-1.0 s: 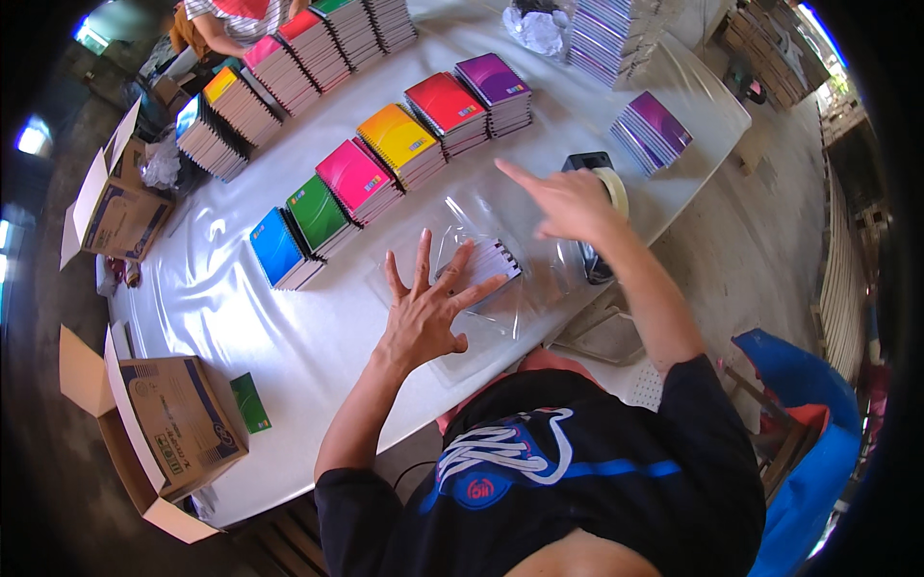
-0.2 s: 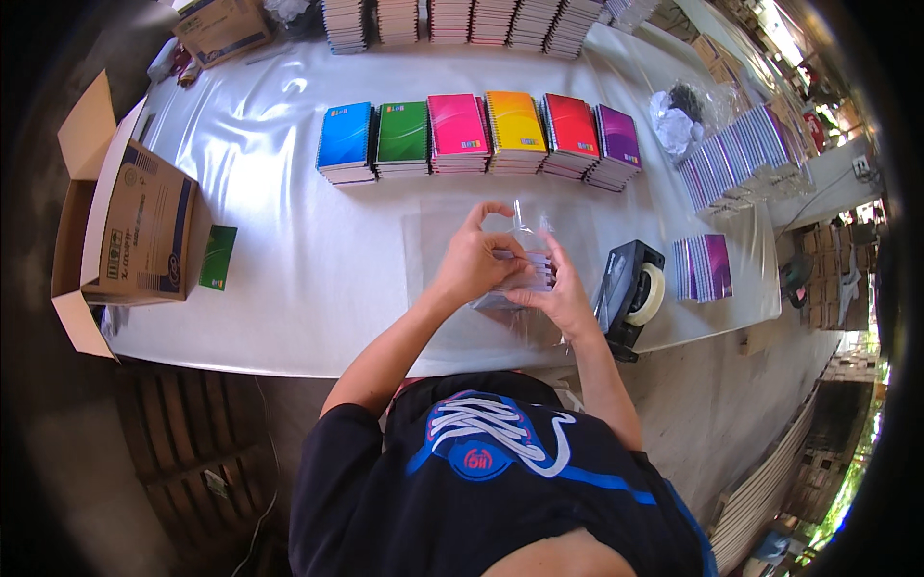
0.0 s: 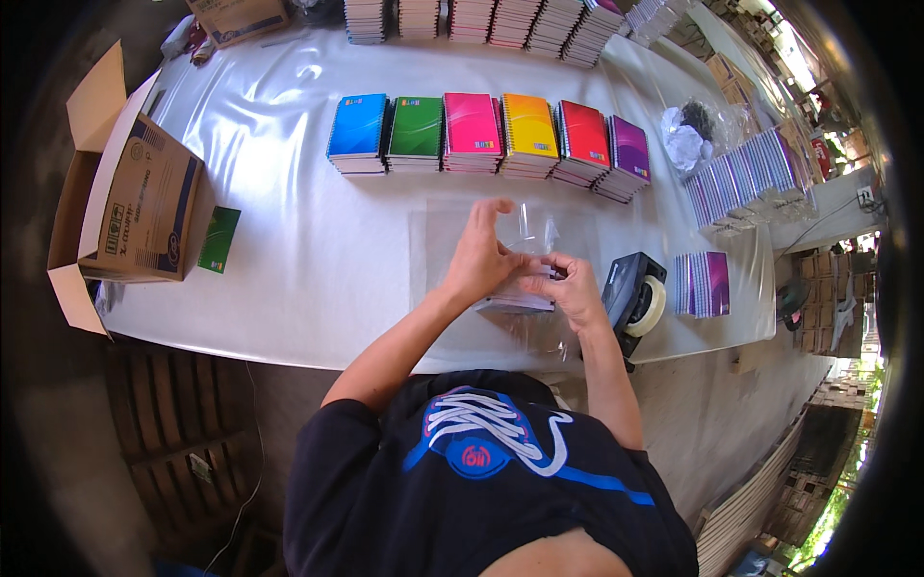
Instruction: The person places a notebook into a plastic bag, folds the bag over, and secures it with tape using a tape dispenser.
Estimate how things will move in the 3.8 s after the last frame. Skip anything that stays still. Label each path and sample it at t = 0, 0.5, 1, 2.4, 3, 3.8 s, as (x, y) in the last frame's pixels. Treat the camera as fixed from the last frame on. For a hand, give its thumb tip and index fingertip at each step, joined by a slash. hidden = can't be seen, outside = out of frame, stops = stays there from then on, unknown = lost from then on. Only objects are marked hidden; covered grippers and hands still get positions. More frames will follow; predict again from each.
left hand: (535, 262)/(515, 203) (512, 272)/(520, 265) (493, 310)/(519, 281) (494, 306)/(510, 283) (489, 313)/(519, 293) (488, 258)/(489, 241)
right hand: (521, 285)/(526, 267) (528, 279)/(533, 266) (522, 323)/(522, 319) (613, 376)/(617, 367) (519, 306)/(500, 333) (545, 330)/(565, 266)

